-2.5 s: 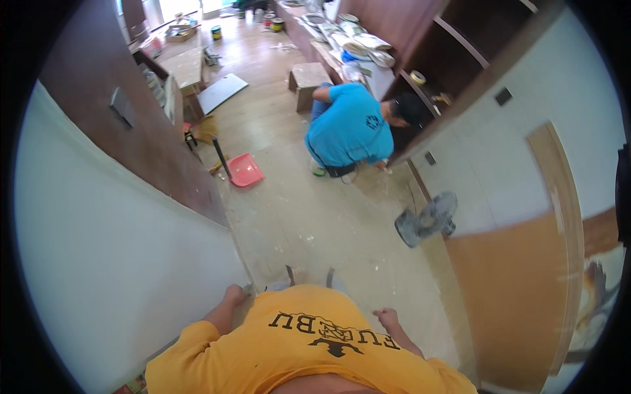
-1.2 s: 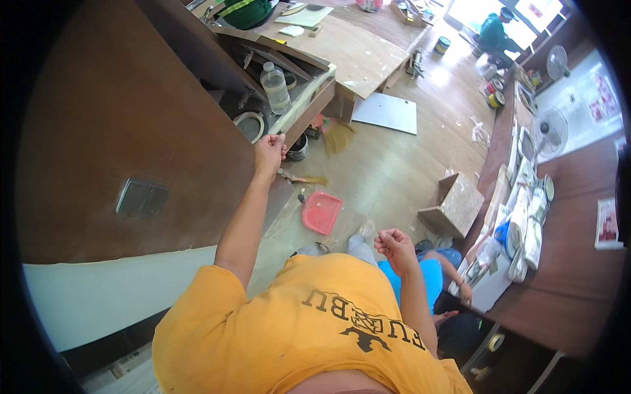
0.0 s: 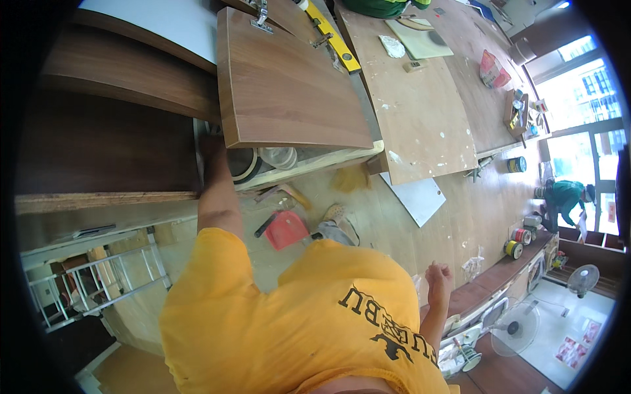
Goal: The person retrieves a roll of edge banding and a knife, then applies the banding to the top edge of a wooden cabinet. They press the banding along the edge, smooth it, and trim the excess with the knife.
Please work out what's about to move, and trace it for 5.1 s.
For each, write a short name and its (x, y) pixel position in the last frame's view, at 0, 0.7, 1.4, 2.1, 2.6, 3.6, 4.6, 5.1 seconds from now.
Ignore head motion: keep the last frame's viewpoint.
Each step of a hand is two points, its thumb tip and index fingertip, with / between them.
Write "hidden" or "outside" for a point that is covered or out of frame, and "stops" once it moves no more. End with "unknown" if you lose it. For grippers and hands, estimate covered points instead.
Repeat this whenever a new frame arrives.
roll of cream masking tape: hidden hidden hidden (408, 217) (529, 219) (562, 155) (577, 45) hidden
knife blade with taped grip: hidden (307, 209) (413, 209) (437, 298) (487, 274) (566, 166) hidden hidden
left hand: (225, 134)/(215, 137) (309, 212)/(305, 213) (313, 165)/(308, 160) (386, 215)/(379, 213) (526, 205)/(525, 210) (562, 152)/(560, 151) (582, 53)/(581, 53) unknown
right hand: (434, 263)/(436, 268) (376, 210)/(376, 205) (412, 224)/(414, 222) (432, 301)/(435, 300) (482, 276)/(485, 277) (567, 163)/(557, 152) (574, 62)/(560, 48) outside

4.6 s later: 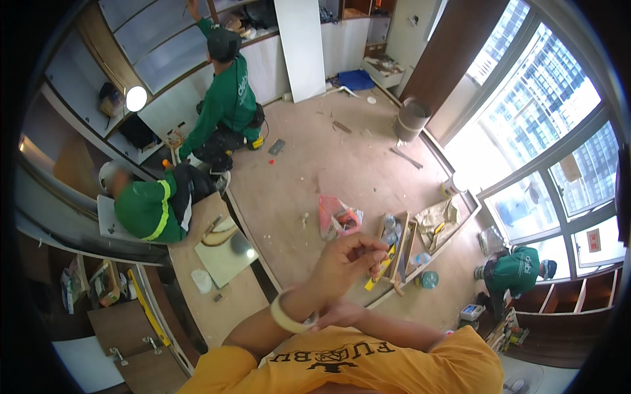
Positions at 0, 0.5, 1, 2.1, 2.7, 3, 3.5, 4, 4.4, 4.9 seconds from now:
roll of cream masking tape: (291, 312) (179, 112) (240, 78) outside outside outside outside outside stops
knife blade with taped grip: hidden hidden hidden (392, 13) outside outside outside stops
left hand: (380, 256)/(384, 248) (279, 44)/(277, 34) (315, 43)/(313, 46) outside outside outside outside outside stops
right hand: (309, 331)/(291, 293) (213, 174)/(215, 151) (316, 75)/(312, 76) (381, 14)/(384, 15) outside outside outside stops

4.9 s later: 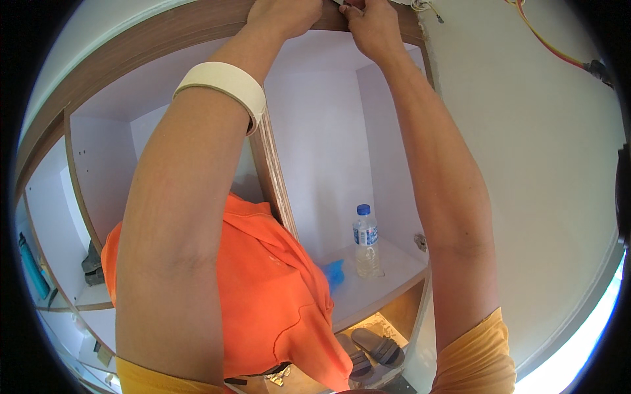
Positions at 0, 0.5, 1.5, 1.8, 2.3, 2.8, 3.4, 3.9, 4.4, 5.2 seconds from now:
roll of cream masking tape: (223, 90) (221, 90) (220, 85) (220, 85) (220, 83) (229, 74) (227, 74) (227, 74) (231, 68) (234, 77)
knife blade with taped grip: (342, 5) (341, 1) (350, 4) (352, 4) (356, 3) (365, 3) (364, 4) (368, 3) (362, 2) hidden
right hand: (348, 5)/(353, 4) (351, 3)/(356, 2) (353, 4)/(356, 3) (355, 1)/outside (362, 5)/(366, 2) (362, 1)/outside (364, 2)/outside outside (368, 4)/(373, 2) (387, 0)/(390, 1)

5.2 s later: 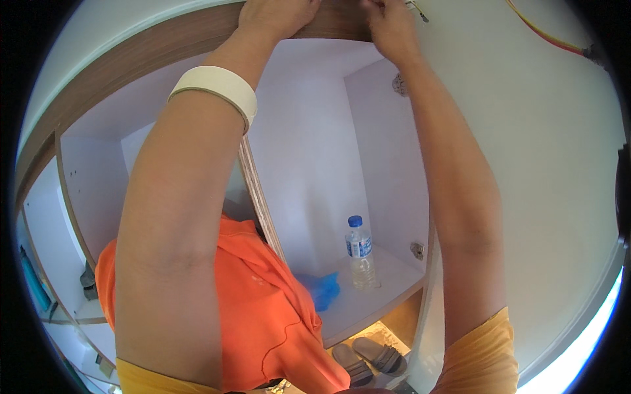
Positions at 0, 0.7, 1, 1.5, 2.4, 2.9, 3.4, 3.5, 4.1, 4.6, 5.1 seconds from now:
roll of cream masking tape: (216, 93) (205, 121) (207, 118) (206, 118) (208, 118) (207, 110) (219, 92) (218, 92) (211, 91) (239, 88) (236, 95)
knife blade with taped grip: hidden hidden hidden hidden hidden (355, 10) (343, 7) (344, 7) (351, 14) (358, 20) (394, 82)
left hand: outside outside/(284, 3) outside/(286, 3) outside/(287, 3) outside/(285, 4) (299, 0)/outside (321, 5)/(316, 1) (319, 4)/(315, 1) outside outside outside
right hand: (368, 3)/(371, 3) outside outside outside outside (364, 10)/(362, 8) (350, 7)/(348, 7) (348, 7)/(346, 8) (339, 0)/(337, 1) (360, 27)/(359, 23) (400, 93)/(397, 84)

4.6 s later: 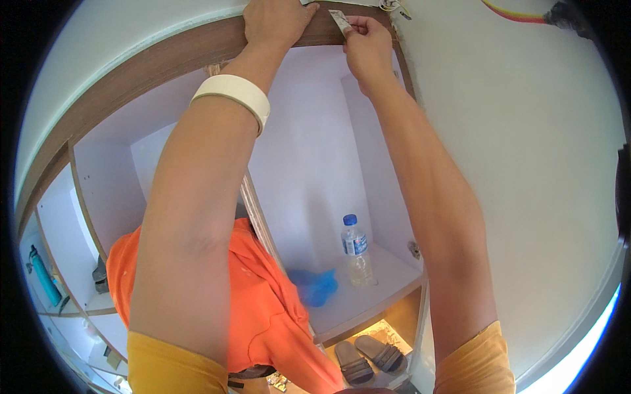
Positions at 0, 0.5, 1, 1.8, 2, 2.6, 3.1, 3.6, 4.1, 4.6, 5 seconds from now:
roll of cream masking tape: (233, 98) (231, 103) (216, 106) (205, 113) (203, 114) (198, 118) (189, 122) (180, 131) (165, 138) (146, 153) (134, 160)
knife blade with taped grip: (342, 24) (379, 82) (362, 94) (362, 92) (360, 93) (357, 83) (358, 34) (359, 47) (354, 49) (339, 51) (326, 57)
long strip of cream tape: (308, 2) (299, 3) (291, 5) (282, 5) (280, 5) (276, 6) (270, 6) (262, 8) (251, 10) (238, 13) (228, 16)
left hand: (313, 3)/(290, 2) outside/(290, 2) outside/(277, 1) outside/(267, 2) outside/(265, 3) (265, 2)/(259, 5) (258, 4)/(251, 8) (248, 8)/(240, 14) (232, 11)/(225, 16) (214, 18)/(207, 23) (201, 22)/(194, 28)
right hand: (344, 30)/(344, 26) (385, 93)/(383, 84) (372, 104)/(368, 93) (372, 103)/(366, 87) (371, 105)/(365, 90) (368, 90)/(361, 77) (367, 41)/(354, 24) (367, 53)/(357, 39) (362, 57)/(352, 41) (348, 58)/(336, 42) (339, 63)/(326, 49)

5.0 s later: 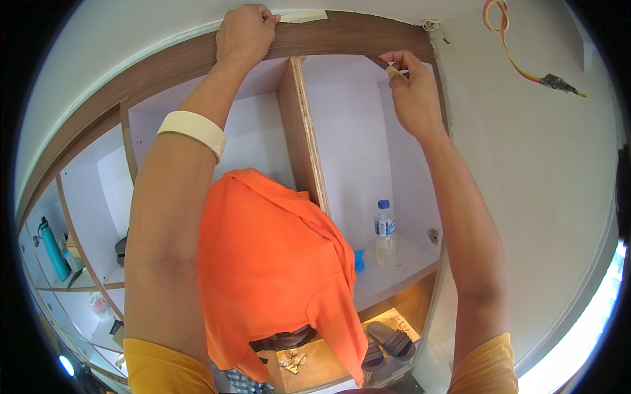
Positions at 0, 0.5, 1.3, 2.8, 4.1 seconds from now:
roll of cream masking tape: (193, 131) (184, 139) (174, 146) (170, 152) (171, 150)
knife blade with taped grip: (387, 68) (379, 72) (426, 38) (419, 40) (425, 40)
long strip of cream tape: (303, 16) (297, 16) (294, 16) (287, 18) (284, 18)
left hand: (278, 16)/(268, 19) (268, 17)/(256, 22) (263, 20)/(252, 26) stops
right hand: (397, 75)/(388, 62) (389, 79)/(382, 68) (426, 38)/(430, 35) (421, 39)/(422, 38) (425, 38)/(425, 34)

